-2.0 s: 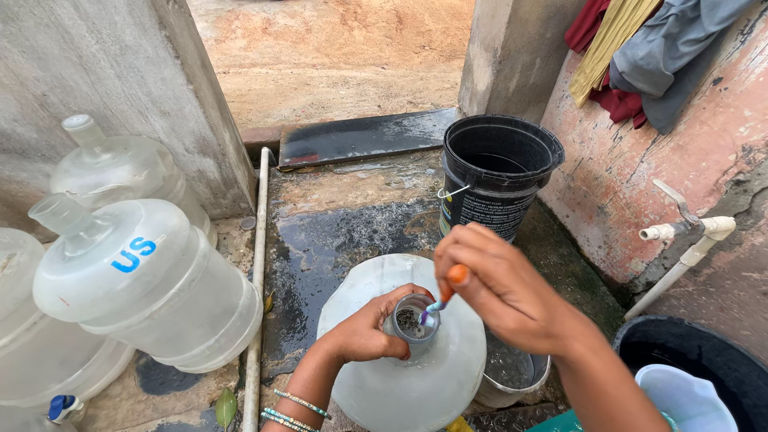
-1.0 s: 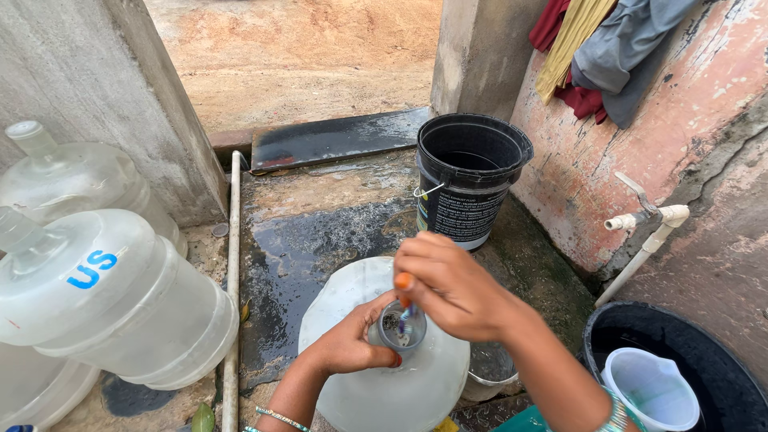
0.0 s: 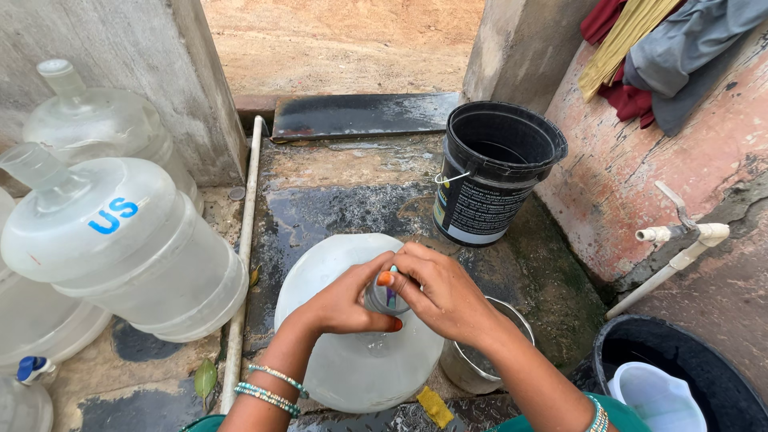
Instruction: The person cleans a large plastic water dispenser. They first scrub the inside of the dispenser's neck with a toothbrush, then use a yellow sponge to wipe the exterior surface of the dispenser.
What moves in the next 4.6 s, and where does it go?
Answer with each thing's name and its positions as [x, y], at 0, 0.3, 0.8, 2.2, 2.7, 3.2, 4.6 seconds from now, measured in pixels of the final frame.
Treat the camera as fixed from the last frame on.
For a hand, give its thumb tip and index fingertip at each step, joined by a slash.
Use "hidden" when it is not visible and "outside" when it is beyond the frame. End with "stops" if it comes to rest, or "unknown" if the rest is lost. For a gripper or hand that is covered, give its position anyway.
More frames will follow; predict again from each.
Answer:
purple and teal toothbrush: [390, 290] [397, 279] [396, 284] [419, 294] [388, 301] [386, 273] [407, 279]
left hand: [397, 329]/[413, 264] [405, 337]/[413, 275] [406, 336]/[414, 292] [400, 339]/[411, 298] [402, 344]/[411, 298] [395, 327]/[405, 282] [406, 339]/[418, 295]
right hand: [391, 279]/[393, 280] [402, 260]/[394, 260] [401, 257]/[395, 269] [443, 276]/[432, 284] [384, 284]/[387, 283] [403, 244]/[395, 255] [416, 243]/[410, 266]

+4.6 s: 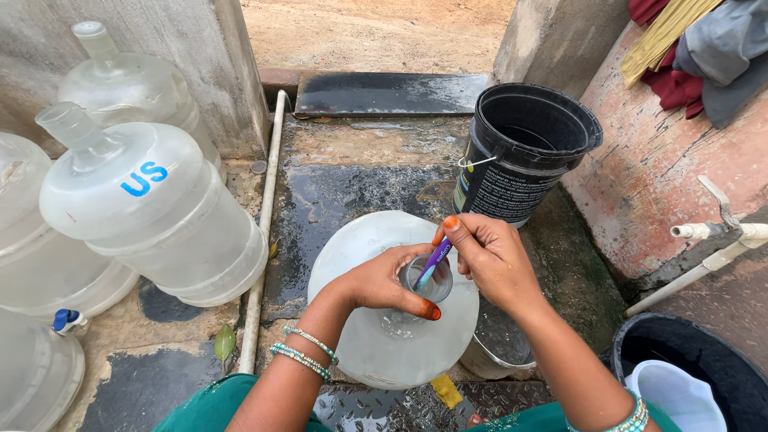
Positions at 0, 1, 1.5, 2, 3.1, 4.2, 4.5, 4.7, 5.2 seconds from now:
purple and teal toothbrush: [436, 258] [429, 257] [433, 260] [429, 257] [448, 265] [466, 271] [426, 283] [445, 274] [446, 267]
right hand: [448, 222]/[439, 246] [435, 239]/[423, 240] [442, 227]/[439, 243] [436, 228]/[436, 239] [475, 237]/[460, 241] [479, 252]/[473, 258] [423, 267]/[418, 263] [455, 254]/[449, 264] [453, 243]/[449, 257]

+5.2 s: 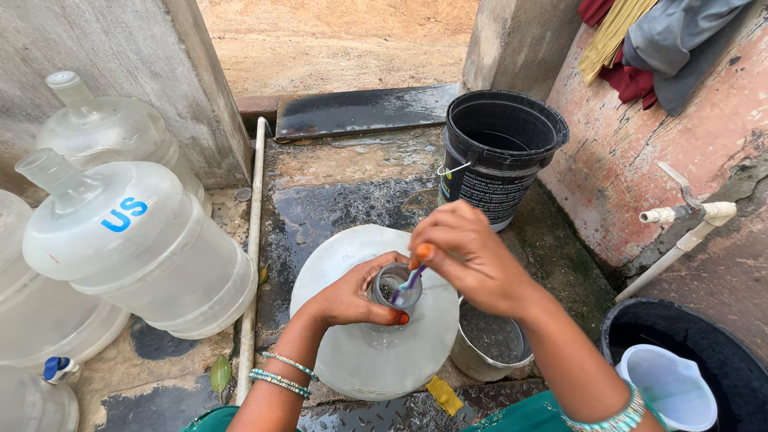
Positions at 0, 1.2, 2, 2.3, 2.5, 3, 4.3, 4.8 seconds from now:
purple and teal toothbrush: [413, 277] [433, 266] [412, 272] [433, 270] [425, 273] [426, 283] [405, 272] [393, 265]
left hand: [403, 322]/[417, 276] [411, 323]/[416, 279] [410, 318]/[416, 273] [408, 322]/[415, 279] [407, 322]/[415, 280] [406, 327]/[415, 286] [398, 324]/[415, 281] [417, 310]/[397, 253]
right hand: [416, 254]/[417, 267] [450, 226]/[440, 246] [417, 247]/[418, 258] [448, 233]/[443, 247] [433, 240]/[435, 251] [435, 260]/[439, 266] [408, 238]/[405, 257] [395, 237]/[392, 242]

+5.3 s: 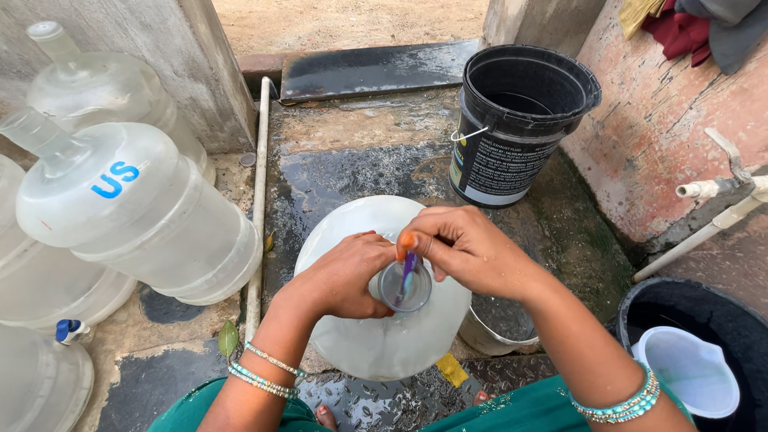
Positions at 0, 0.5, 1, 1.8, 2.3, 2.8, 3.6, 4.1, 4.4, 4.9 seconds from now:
purple and teal toothbrush: [408, 269] [410, 271] [411, 257] [449, 256] [450, 256] [444, 259] [405, 242] [400, 247] [461, 212] [469, 216]
large translucent plastic water jug: [384, 290] [391, 288] [385, 285] [387, 285] [384, 283] [386, 283] [371, 281] [373, 284] [371, 283] [365, 283]
left hand: [384, 316]/[404, 268] [398, 307]/[429, 250] [392, 296]/[422, 236] [394, 297]/[421, 254] [393, 296]/[419, 255] [414, 302]/[422, 252] [406, 286]/[408, 225] [422, 290]/[417, 233] [417, 293]/[415, 239] [411, 287]/[409, 238]
right hand: [409, 239]/[406, 254] [402, 239]/[408, 245] [419, 230]/[412, 236] [483, 211]/[470, 227] [480, 222]/[467, 236] [468, 232]/[461, 242] [413, 220]/[403, 231] [405, 237]/[399, 238] [503, 166]/[479, 177] [518, 166]/[496, 180]

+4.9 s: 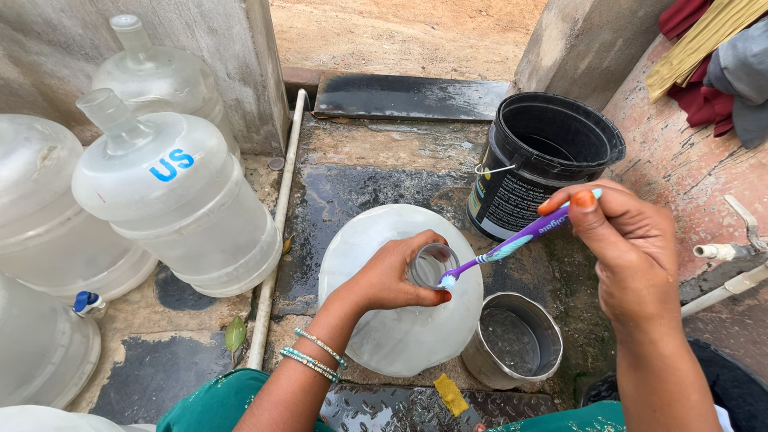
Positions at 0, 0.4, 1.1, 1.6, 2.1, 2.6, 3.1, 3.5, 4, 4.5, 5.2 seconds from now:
purple and teal toothbrush: [517, 240] [472, 248] [510, 249] [496, 264] [490, 264] [485, 255] [477, 257] [461, 261] [466, 265] [483, 259] [483, 254]
large translucent plastic water jug: [401, 292] [403, 293] [409, 292] [410, 294] [409, 293] [398, 292] [397, 295] [410, 296] [426, 295] [436, 300] [429, 292]
left hand: [444, 301]/[445, 255] [448, 305]/[450, 258] [447, 304]/[449, 262] [449, 307]/[452, 262] [450, 309]/[454, 264] [445, 305]/[452, 262] [441, 305]/[449, 264] [444, 306]/[451, 266] [476, 292]/[459, 240] [470, 311]/[485, 249] [456, 309]/[464, 268]
right hand: [568, 201]/[545, 211] [500, 225]/[488, 233] [541, 222]/[523, 236] [526, 245]/[512, 257] [520, 245]/[507, 262] [516, 227]/[506, 245] [510, 228]/[500, 243] [476, 233]/[473, 249] [463, 244]/[468, 251] [495, 233]/[490, 245] [509, 223]/[493, 238]

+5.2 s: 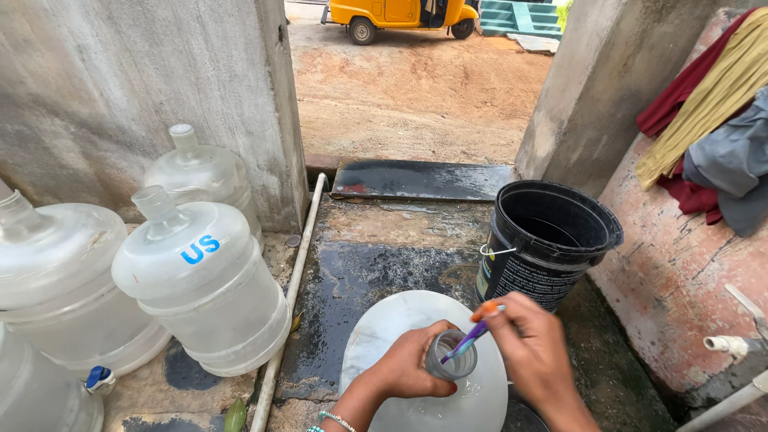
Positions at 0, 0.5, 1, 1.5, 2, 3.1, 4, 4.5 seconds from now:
purple and teal toothbrush: [470, 336] [442, 327] [438, 326] [441, 344] [444, 331] [450, 348] [442, 321] [439, 351]
large translucent plastic water jug: [425, 372] [406, 366] [404, 369] [408, 383] [407, 382] [407, 392] [397, 375] [411, 388]
left hand: [450, 390]/[459, 347] [429, 374]/[432, 331] [448, 357]/[425, 305] [440, 396]/[446, 325] [450, 358]/[427, 312] [443, 407]/[458, 343] [437, 357]/[425, 308] [428, 407]/[450, 333]
right hand: [491, 307]/[479, 319] [452, 299]/[445, 311] [449, 302]/[440, 311] [447, 318]/[445, 331] [460, 306]/[449, 315] [449, 316]/[454, 333] [462, 296]/[443, 313] [437, 323]/[440, 341]

